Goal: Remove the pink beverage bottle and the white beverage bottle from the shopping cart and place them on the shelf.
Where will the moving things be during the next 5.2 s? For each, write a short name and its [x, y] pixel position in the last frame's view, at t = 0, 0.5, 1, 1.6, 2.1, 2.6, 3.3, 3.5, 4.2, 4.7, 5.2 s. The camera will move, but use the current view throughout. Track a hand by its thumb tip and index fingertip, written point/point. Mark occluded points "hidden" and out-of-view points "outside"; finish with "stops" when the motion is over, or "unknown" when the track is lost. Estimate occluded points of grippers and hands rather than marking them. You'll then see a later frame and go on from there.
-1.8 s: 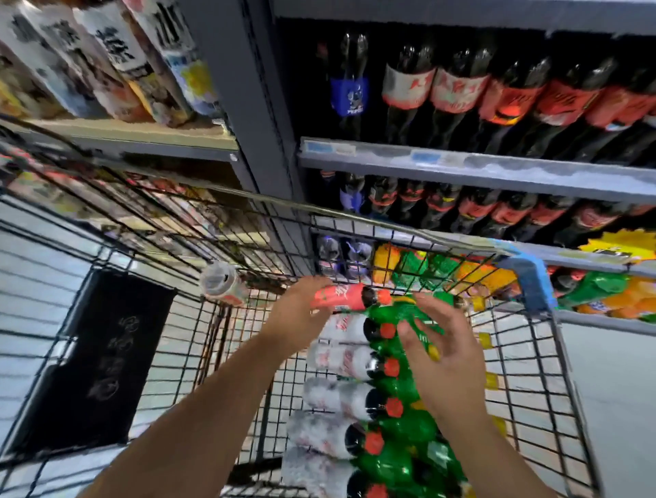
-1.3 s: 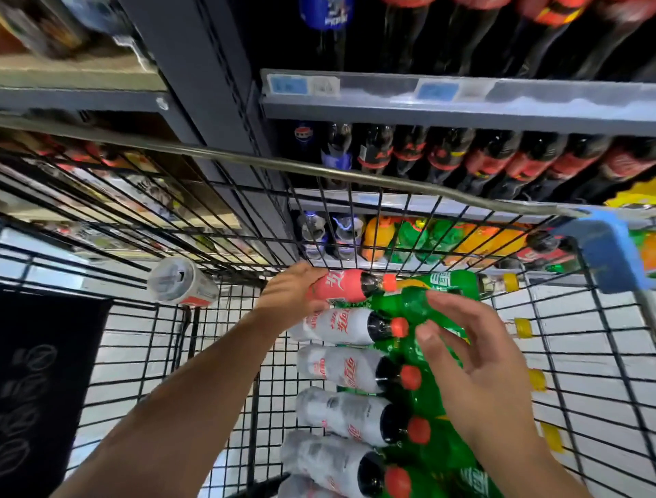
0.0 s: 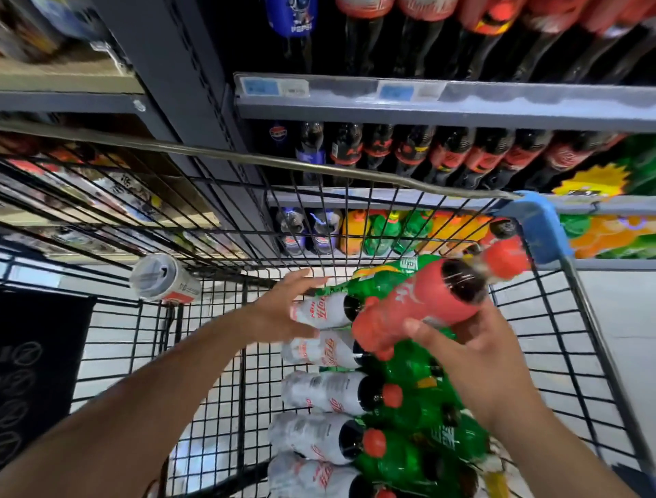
pink cola bottle: [430, 298] [548, 344] hidden hidden hidden hidden hidden hidden hidden hidden hidden
white cola bottle with red cap: [326, 310] [326, 301] [539, 357] hidden hidden hidden hidden hidden hidden hidden hidden
left hand: [315, 337]/[325, 280] [327, 321]/[326, 288] [545, 400]/[454, 270] unknown
right hand: [407, 332]/[428, 290] [498, 370]/[526, 324] outside unknown

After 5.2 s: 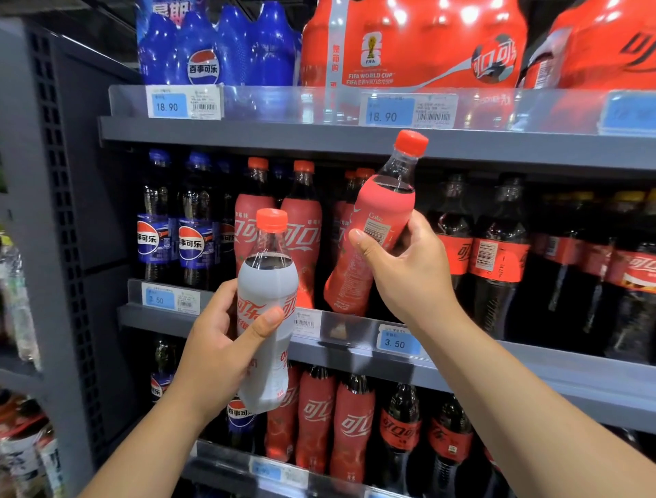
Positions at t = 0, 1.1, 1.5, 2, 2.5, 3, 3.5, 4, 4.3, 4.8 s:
pink cola bottle: [373, 228] [353, 249] [353, 250] [353, 255] stops
white cola bottle with red cap: [266, 311] [264, 315] [262, 315] [274, 311] [267, 307] [283, 317] [514, 393] outside outside outside
left hand: [277, 310]/[272, 280] [273, 315]/[271, 287] [272, 316]/[270, 287] [282, 310]/[278, 284] [273, 307]/[272, 279] [290, 311]/[290, 286] [517, 405]/[483, 341] outside outside outside
right hand: [355, 231]/[372, 216] [345, 239]/[359, 244] [329, 258]/[369, 244] [332, 282]/[369, 265] [342, 294]/[360, 283] [351, 331]/[361, 290] [461, 462]/[489, 360] outside outside outside

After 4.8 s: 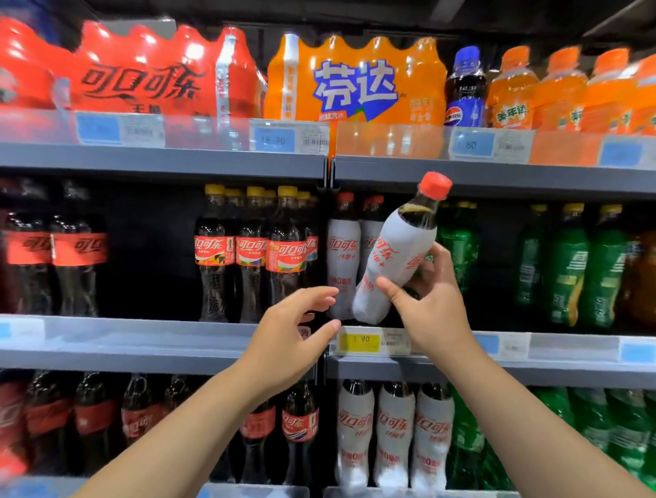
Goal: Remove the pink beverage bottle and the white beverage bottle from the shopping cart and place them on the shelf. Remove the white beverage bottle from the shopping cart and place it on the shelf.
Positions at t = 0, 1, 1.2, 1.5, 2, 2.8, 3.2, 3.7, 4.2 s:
white cola bottle with red cap: [398, 252] [388, 262] [387, 263] [386, 261] stops
left hand: [334, 320]/[340, 288] [361, 323]/[369, 294] [366, 323]/[373, 292] [361, 329]/[367, 304] [300, 385]/[301, 345] unknown
right hand: [376, 283]/[408, 244] [390, 281]/[408, 245] [383, 280]/[405, 258] [384, 278]/[404, 262] [381, 386]/[369, 347] unknown

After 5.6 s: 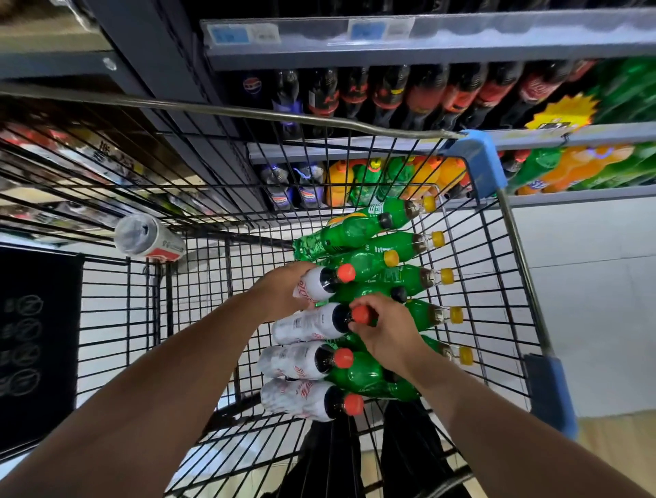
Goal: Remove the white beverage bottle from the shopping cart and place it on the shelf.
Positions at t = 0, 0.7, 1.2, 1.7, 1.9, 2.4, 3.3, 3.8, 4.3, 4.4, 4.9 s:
white cola bottle with red cap: [313, 284] [335, 295] [449, 289] hidden hidden hidden hidden hidden hidden hidden hidden
white cola bottle with red cap: [318, 323] [395, 292] [633, 317] hidden hidden hidden hidden hidden hidden hidden hidden
left hand: [309, 305]/[317, 269] [347, 320]/[345, 268] [507, 301]/[479, 207] unknown
right hand: [349, 323]/[349, 309] [438, 258]/[434, 235] outside unknown

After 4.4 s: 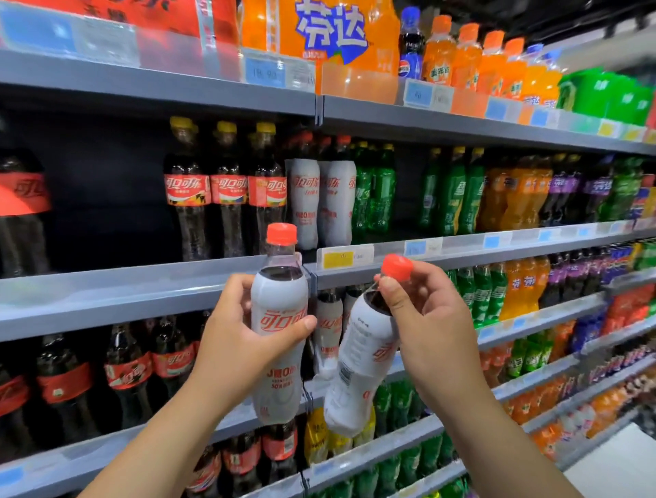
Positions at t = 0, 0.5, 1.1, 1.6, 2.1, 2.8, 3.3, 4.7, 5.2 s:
white cola bottle with red cap: [279, 324] [305, 260] [329, 191] [332, 164] [328, 189] [318, 197] [313, 197] [305, 196] [302, 197]
white cola bottle with red cap: [367, 349] [384, 280] [410, 209] [400, 182] [381, 197] [364, 198] [356, 197] [343, 197] [339, 197]
left hand: [313, 324]/[277, 293] [340, 251]/[305, 228] [368, 187]/[329, 166] [374, 163]/[332, 143] [360, 188]/[330, 169] [340, 184]/[324, 185] [337, 185]/[312, 183] [329, 220]/[298, 205] [324, 220]/[294, 205]
right hand: [390, 279]/[389, 263] [406, 208]/[409, 196] [449, 145]/[455, 139] [440, 127]/[450, 121] [400, 146]/[406, 138] [373, 149]/[379, 142] [347, 183]/[363, 149] [342, 225]/[347, 210] [338, 225]/[342, 209]

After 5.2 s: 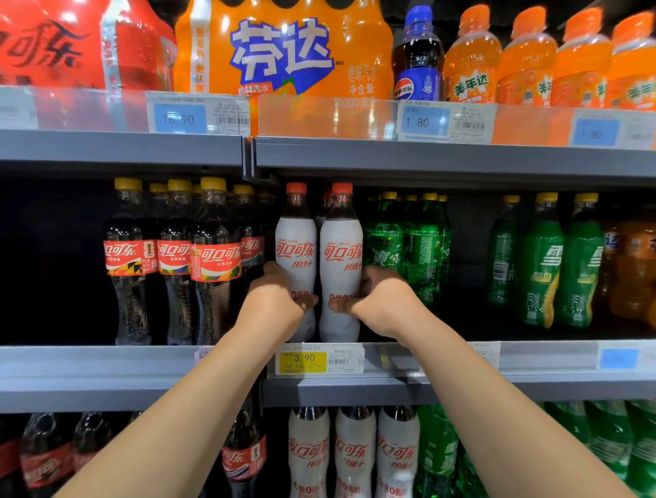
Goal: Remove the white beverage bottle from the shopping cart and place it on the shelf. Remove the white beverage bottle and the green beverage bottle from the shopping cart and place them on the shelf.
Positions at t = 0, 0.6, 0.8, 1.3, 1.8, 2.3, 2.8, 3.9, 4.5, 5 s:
left hand: [314, 294]/[279, 274] [314, 295]/[284, 282] [310, 300]/[286, 275] [253, 397]/[249, 343] outside unknown
right hand: [328, 304]/[345, 280] [342, 292]/[367, 272] [359, 294]/[368, 259] [324, 398]/[317, 348] outside unknown

